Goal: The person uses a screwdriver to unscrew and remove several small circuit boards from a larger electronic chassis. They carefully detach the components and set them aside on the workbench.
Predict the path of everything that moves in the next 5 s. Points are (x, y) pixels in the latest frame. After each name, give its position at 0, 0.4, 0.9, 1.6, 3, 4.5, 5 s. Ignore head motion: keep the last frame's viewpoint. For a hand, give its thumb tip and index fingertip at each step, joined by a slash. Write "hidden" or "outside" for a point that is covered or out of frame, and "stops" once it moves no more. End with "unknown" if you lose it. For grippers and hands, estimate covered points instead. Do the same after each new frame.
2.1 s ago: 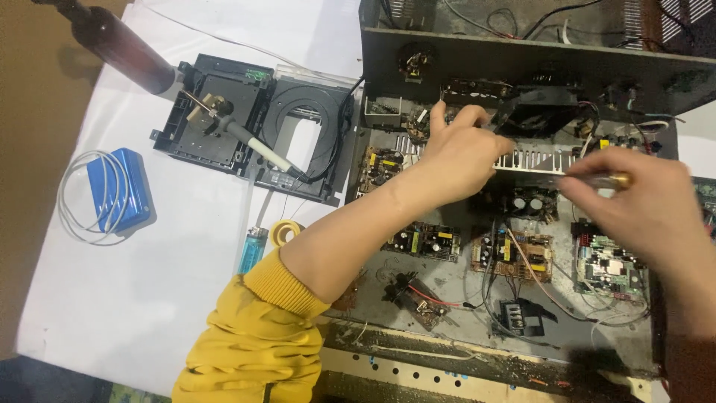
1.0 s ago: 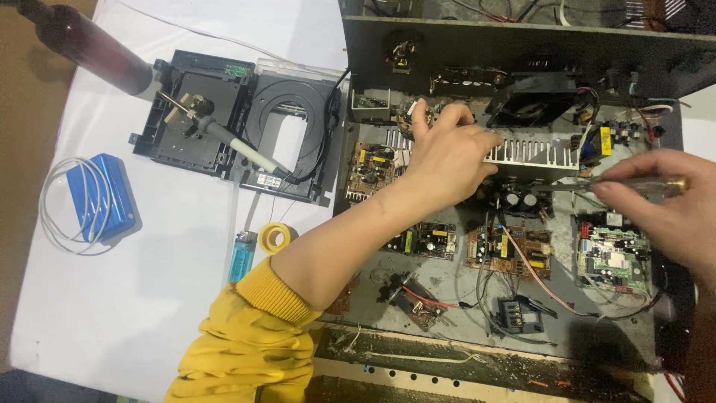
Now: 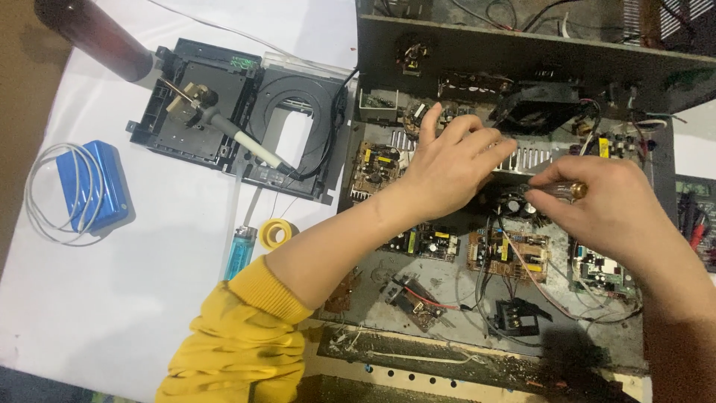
clear-handled screwdriver with gold cap: (548, 189) (528, 193) (529, 177) (574, 192) (582, 196) (609, 187) (594, 184)
left hand: (486, 162)/(511, 145) (475, 193)/(477, 191) (482, 200)/(486, 185) (505, 212)/(500, 192) (493, 210)/(489, 200) (497, 207)/(499, 187) (490, 206)/(494, 187)
right hand: (533, 196)/(536, 187) (519, 202)/(519, 187) (519, 187)/(521, 182) (563, 200)/(562, 189) (565, 203)/(569, 192) (583, 188)/(604, 175) (576, 188)/(581, 176)

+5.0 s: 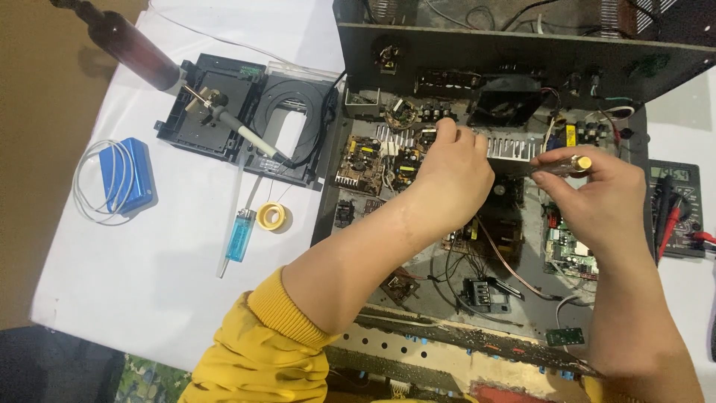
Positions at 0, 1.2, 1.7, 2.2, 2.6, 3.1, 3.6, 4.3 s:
left hand: (461, 190)/(468, 174) (468, 183)/(465, 173) (470, 183)/(468, 171) stops
right hand: (539, 172)/(543, 160) (530, 176)/(539, 168) (524, 175)/(535, 165) (531, 179)/(535, 168) (546, 178)/(551, 166) (543, 175)/(548, 163) (535, 177)/(551, 170) (545, 186)/(551, 176)

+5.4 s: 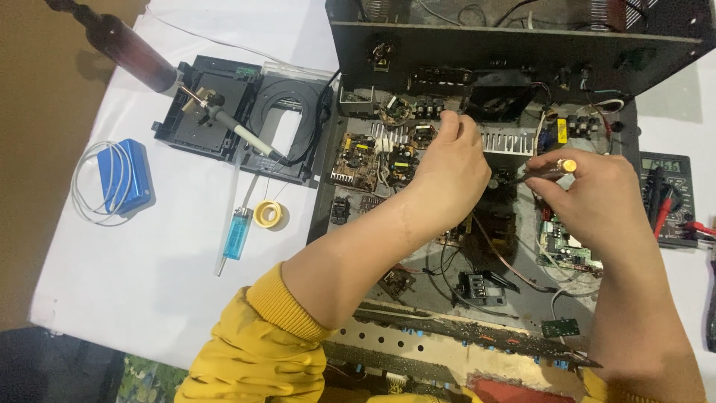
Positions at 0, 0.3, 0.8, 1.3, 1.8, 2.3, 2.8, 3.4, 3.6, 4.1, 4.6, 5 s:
right hand: (532, 179)/(534, 170) (531, 179)/(534, 168) (523, 177)/(539, 164) (523, 191)/(524, 180) (522, 180)/(543, 170) (521, 186)/(533, 175) (525, 183)/(533, 174) (522, 188)/(527, 178) (522, 189)/(526, 177) (517, 180)/(542, 176) (538, 189)/(533, 179) (525, 195)/(519, 185)

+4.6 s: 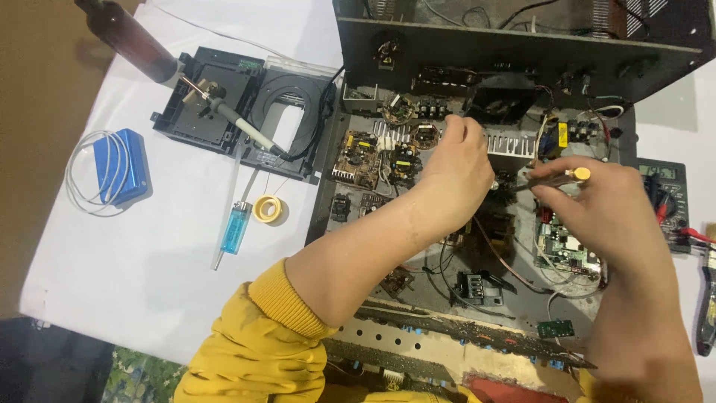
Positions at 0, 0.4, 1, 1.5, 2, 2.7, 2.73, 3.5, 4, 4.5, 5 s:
clear-handled screwdriver with gold cap: (549, 180) (539, 186) (539, 186) (540, 187) (549, 198) (527, 185) (528, 183) (521, 184) (523, 189) (531, 185) (539, 190)
right hand: (540, 192)/(536, 182) (527, 197)/(521, 187) (527, 197)/(523, 187) (524, 196)/(527, 187) (526, 210)/(522, 191) (513, 192)/(516, 182) (512, 190)/(518, 180) (509, 194)/(513, 181) (512, 201)/(510, 192) (515, 189)/(519, 186) (529, 200)/(528, 188)

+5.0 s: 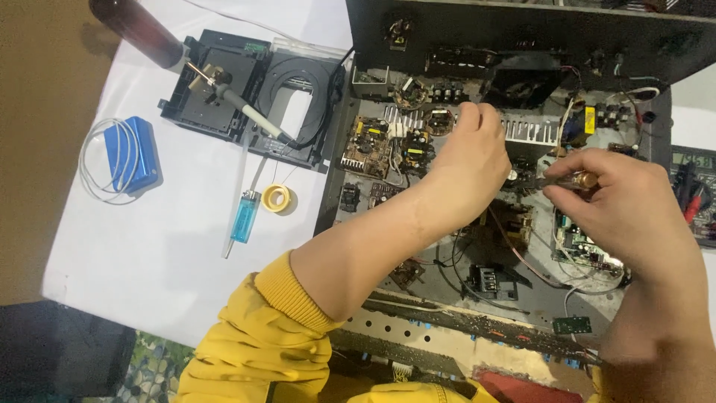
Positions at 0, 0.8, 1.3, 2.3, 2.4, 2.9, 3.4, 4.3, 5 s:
clear-handled screwdriver with gold cap: (560, 181) (536, 181) (634, 206) (567, 189) (562, 190) (562, 189) (561, 182) (558, 182) (602, 192)
left hand: (483, 186)/(484, 151) (484, 183)/(484, 151) (483, 169)/(474, 155) (480, 179)/(483, 152) (486, 179)/(485, 151) (485, 178)/(485, 149) (486, 176)/(487, 148) (486, 176)/(489, 145) (480, 178)/(484, 146)
right hand: (549, 192)/(548, 179) (519, 192)/(537, 177) (612, 217)/(611, 192) (560, 197)/(552, 186) (556, 198)/(546, 187) (555, 196)/(547, 187) (546, 192)/(548, 183) (542, 188)/(551, 182) (582, 196)/(594, 187)

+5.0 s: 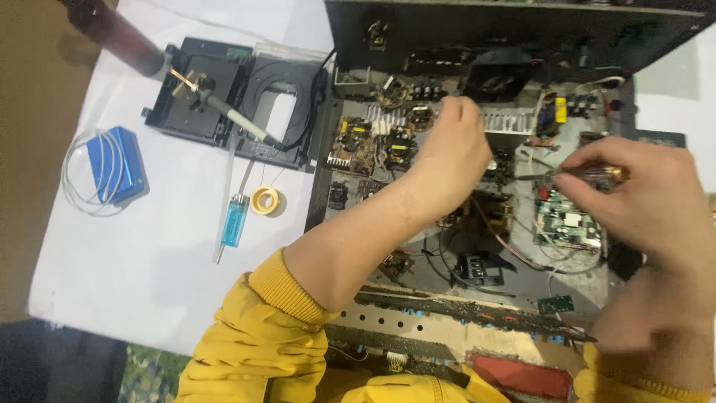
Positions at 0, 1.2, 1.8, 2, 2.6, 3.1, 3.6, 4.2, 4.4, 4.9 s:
clear-handled screwdriver with gold cap: (575, 175) (664, 210) (628, 205) (631, 210) (600, 195) (582, 180) (590, 181) (583, 183) (584, 186) (607, 188)
left hand: (462, 168)/(464, 138) (488, 174)/(486, 170) (535, 202)/(540, 180) (536, 216)/(529, 210) (546, 191)/(553, 180) (542, 195)/(555, 174) (538, 193)/(544, 183) (541, 193)/(556, 177) (541, 190)/(555, 178) (531, 191)/(551, 183)
right hand: (556, 179)/(567, 170) (652, 220)/(655, 193) (615, 215)/(608, 209) (622, 216)/(614, 212) (598, 206)/(589, 195) (568, 192)/(579, 186) (588, 194)/(581, 175) (574, 194)/(578, 184) (565, 196)/(580, 184) (602, 198)/(598, 185)

